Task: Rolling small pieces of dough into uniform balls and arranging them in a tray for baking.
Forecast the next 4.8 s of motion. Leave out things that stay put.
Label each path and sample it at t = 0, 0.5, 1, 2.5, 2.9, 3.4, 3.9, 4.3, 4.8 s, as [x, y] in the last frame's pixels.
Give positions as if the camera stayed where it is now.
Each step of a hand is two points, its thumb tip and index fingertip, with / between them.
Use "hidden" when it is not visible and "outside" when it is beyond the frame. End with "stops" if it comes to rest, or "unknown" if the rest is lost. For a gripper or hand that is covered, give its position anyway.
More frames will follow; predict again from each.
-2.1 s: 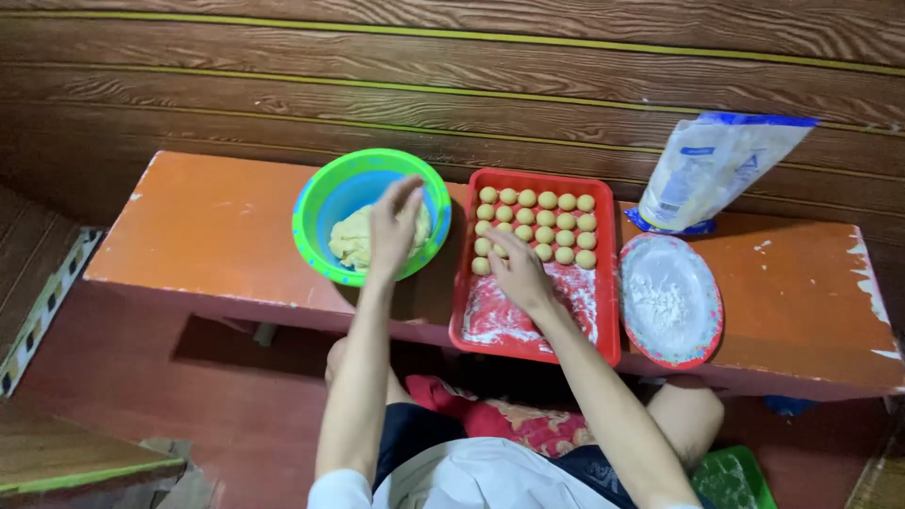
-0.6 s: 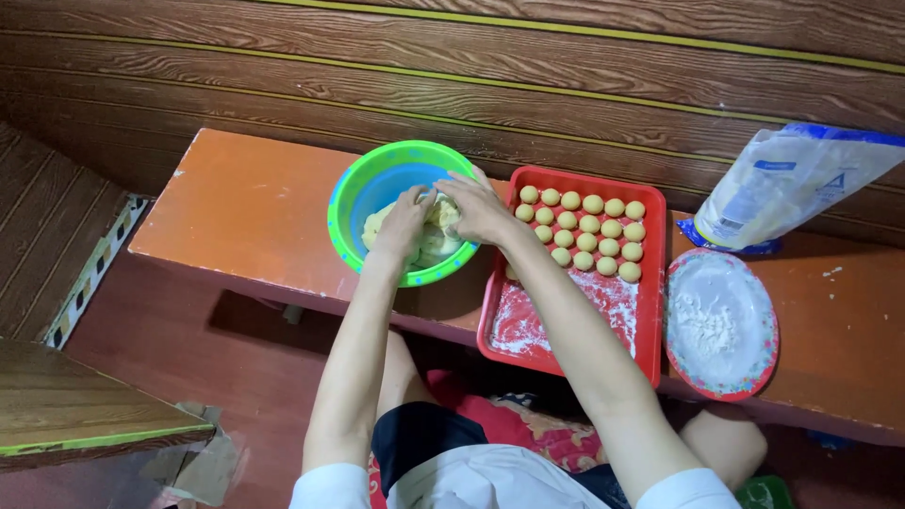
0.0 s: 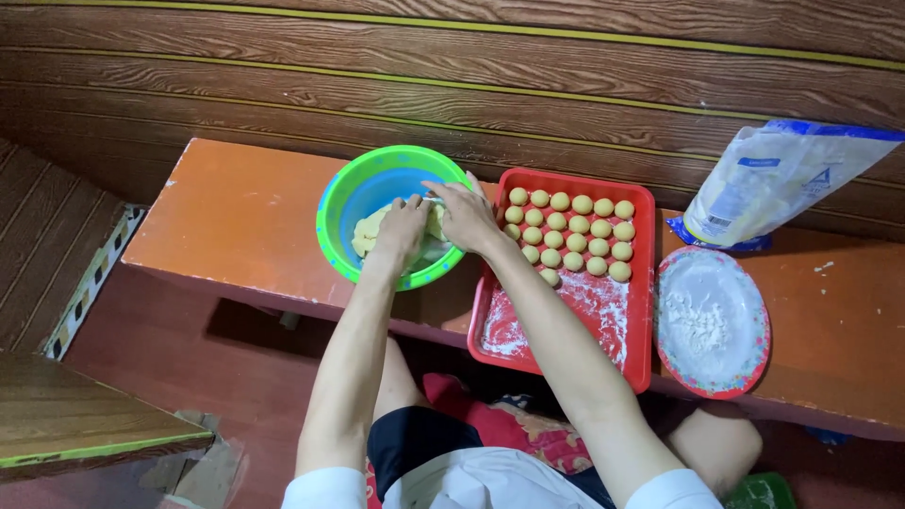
small piece of pale dough: hidden hidden [423, 211] [420, 190] [417, 191] [390, 187] [375, 201] [379, 202] [385, 197]
left hand: [403, 240]/[429, 205] [408, 215]/[425, 208] [405, 219]/[417, 200] [422, 194]/[417, 170] [399, 187]/[399, 175] [371, 187]/[384, 172] [391, 183]/[392, 192] [383, 180]/[382, 176] [398, 197]/[385, 178]
right hand: [447, 212]/[425, 183] [438, 237]/[429, 194] [434, 230]/[425, 206] [431, 203]/[428, 170] [427, 195]/[423, 180] [421, 217]/[414, 183] [416, 207]/[410, 195] [429, 199]/[411, 184] [429, 203]/[429, 168]

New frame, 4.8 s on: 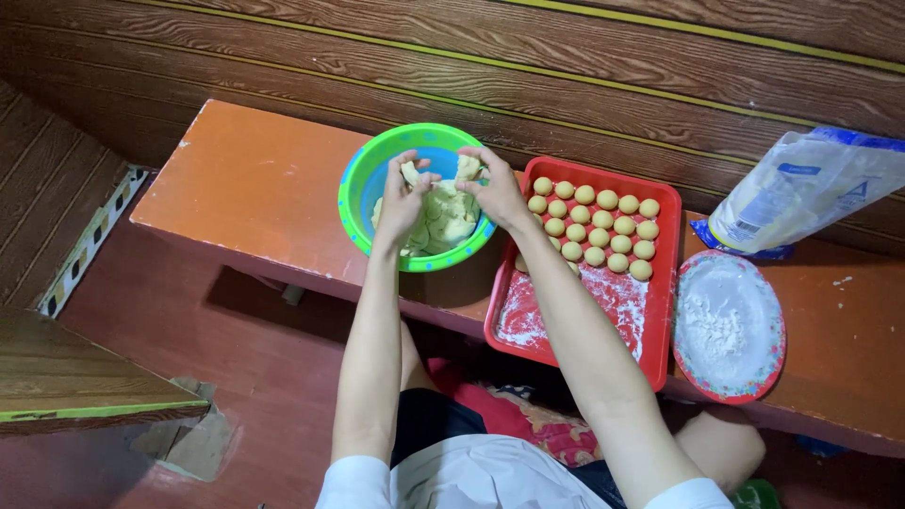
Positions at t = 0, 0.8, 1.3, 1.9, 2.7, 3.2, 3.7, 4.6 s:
small piece of pale dough: [412, 174] [428, 172] [397, 159] [430, 201] [412, 241] [491, 276] [598, 322] hidden
left hand: [425, 175]/[413, 154] [456, 182]/[436, 175] [415, 156]/[401, 152] [459, 180]/[447, 210] [444, 260]/[410, 265] [573, 266]/[575, 234] [611, 305]/[611, 249] [609, 281]/[631, 245]
right hand: [456, 184]/[459, 148] [456, 178]/[461, 153] [451, 205]/[440, 178] [572, 210]/[565, 220] [586, 313]/[582, 328] [586, 246]/[584, 212] [608, 273]/[613, 216] [662, 302]/[661, 256]

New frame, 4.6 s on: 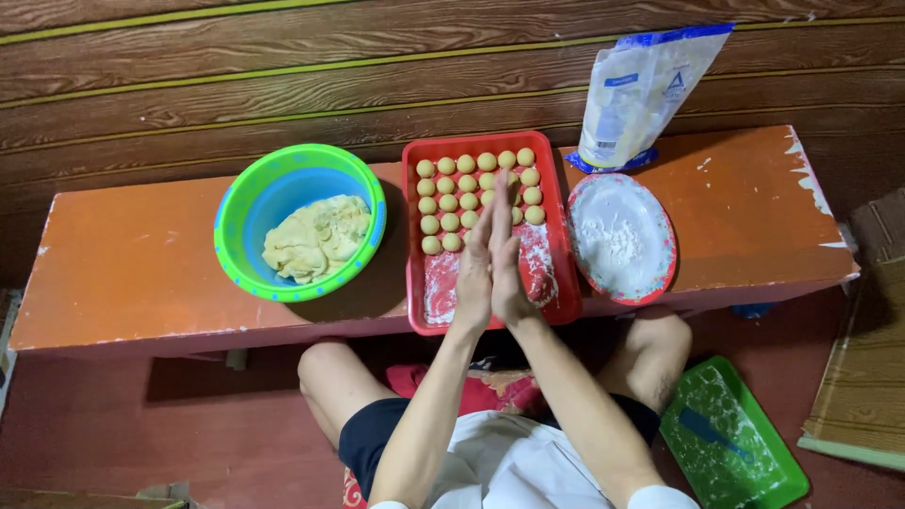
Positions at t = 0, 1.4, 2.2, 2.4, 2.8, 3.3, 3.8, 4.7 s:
small piece of pale dough: hidden [487, 257] [498, 252] [494, 255] [498, 253] [488, 252] [491, 243] [505, 246]
left hand: [474, 239]/[490, 200] [450, 251]/[471, 229] [461, 247]/[478, 238] [464, 247]/[483, 238] [454, 246]/[468, 233] [455, 244]/[466, 231] [454, 244]/[466, 231] [460, 244]/[480, 237]
right hand: [525, 241]/[517, 201] [482, 260]/[479, 240] [495, 248]/[482, 252] [499, 238]/[488, 249] [485, 253]/[483, 227] [489, 250]/[485, 224] [485, 262]/[493, 219] [498, 246]/[492, 243]

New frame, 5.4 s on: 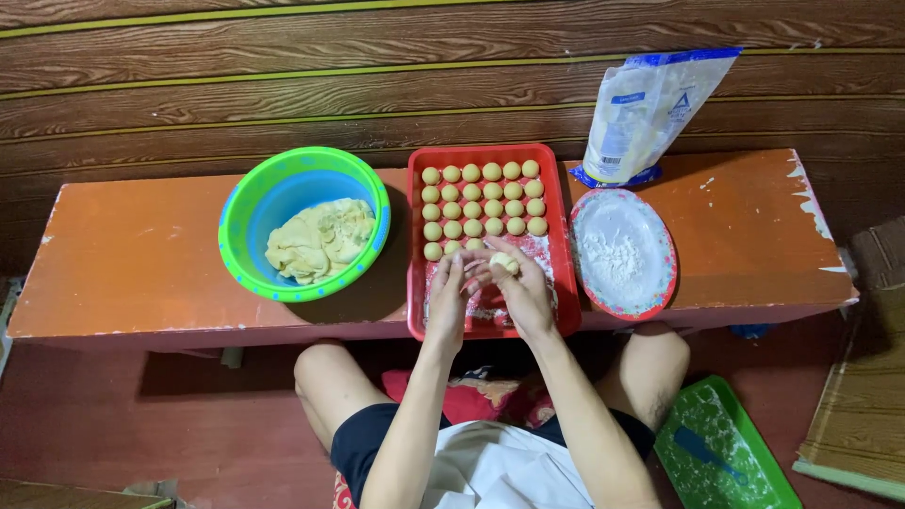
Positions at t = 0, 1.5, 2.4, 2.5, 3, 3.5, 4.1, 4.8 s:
small piece of pale dough: [503, 263] [486, 275] [473, 278] [466, 279] [477, 281] [489, 284] hidden hidden
left hand: [456, 255]/[470, 249] [488, 263]/[490, 263] [473, 277]/[471, 252] [468, 274]/[469, 258] [487, 280]/[496, 241] [495, 279]/[499, 265] [496, 254]/[502, 265] [455, 248]/[455, 233]
right hand: [488, 263]/[486, 235] [477, 303]/[480, 252] [485, 287]/[482, 254] [488, 289]/[484, 261] [489, 244]/[482, 213] [494, 239]/[485, 205] [506, 238]/[512, 189] [479, 280]/[477, 245]

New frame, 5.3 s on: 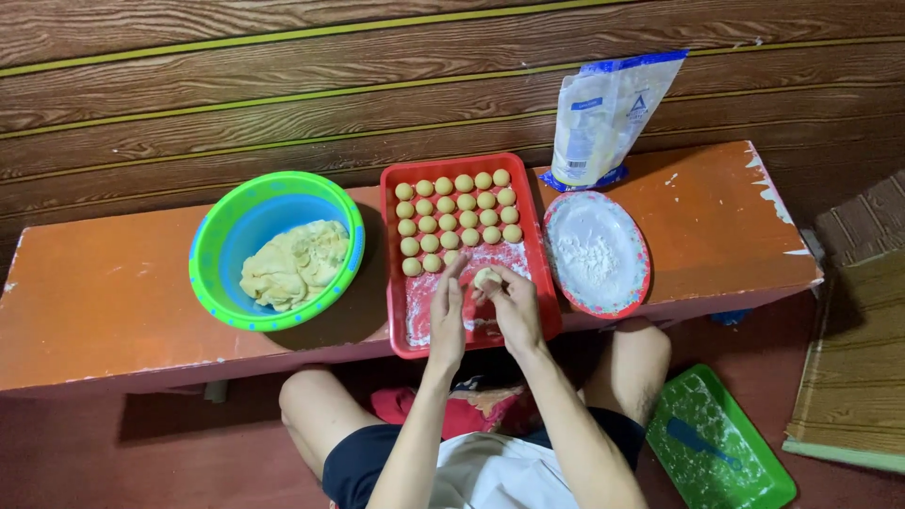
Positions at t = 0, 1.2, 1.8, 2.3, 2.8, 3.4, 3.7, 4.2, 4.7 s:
small piece of pale dough: [486, 279] [457, 287] [462, 283] [460, 285] [457, 289] [461, 285] [460, 285] [453, 287] [461, 297]
left hand: [450, 278]/[464, 253] [464, 284]/[444, 264] [477, 287]/[463, 268] [475, 292]/[463, 268] [473, 290]/[459, 272] [457, 280]/[457, 278] [462, 282]/[463, 275] [457, 279]/[439, 257] [457, 285]/[456, 282]
right hand: [479, 279]/[473, 266] [467, 286]/[464, 272] [478, 291]/[472, 271] [470, 291]/[460, 273] [471, 285]/[458, 275] [459, 294]/[454, 261] [469, 284]/[461, 264] [466, 291]/[463, 280] [465, 289]/[461, 258]

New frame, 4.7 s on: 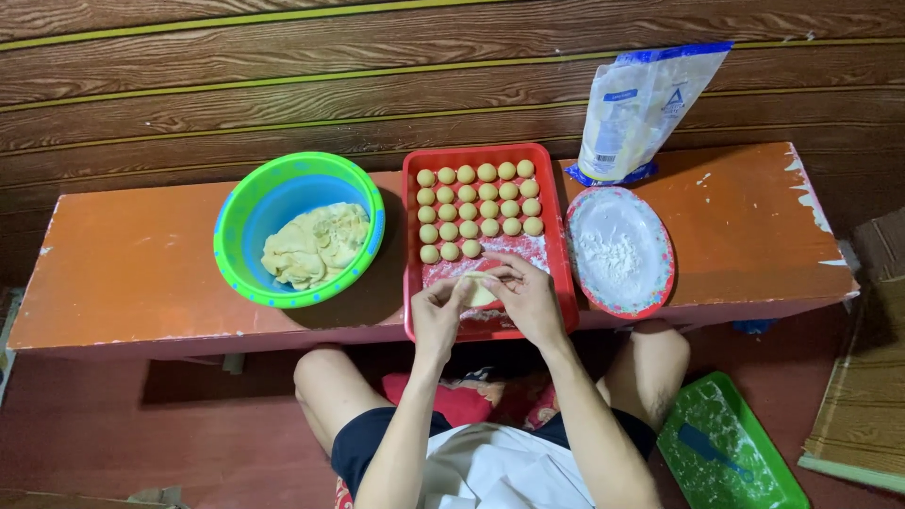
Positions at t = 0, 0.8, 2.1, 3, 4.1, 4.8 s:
small piece of pale dough: [478, 290] [474, 291] [479, 289] [495, 277] [479, 282] [469, 277]
left hand: [475, 278]/[474, 274] [462, 279]/[475, 275] [489, 296]/[487, 279] [483, 332]/[473, 264] [461, 278]/[466, 261] [473, 280]/[464, 252]
right hand: [482, 282]/[480, 250] [491, 290]/[483, 276] [487, 281]/[481, 268] [494, 279]/[487, 259] [490, 263]/[475, 257] [482, 286]/[474, 262]

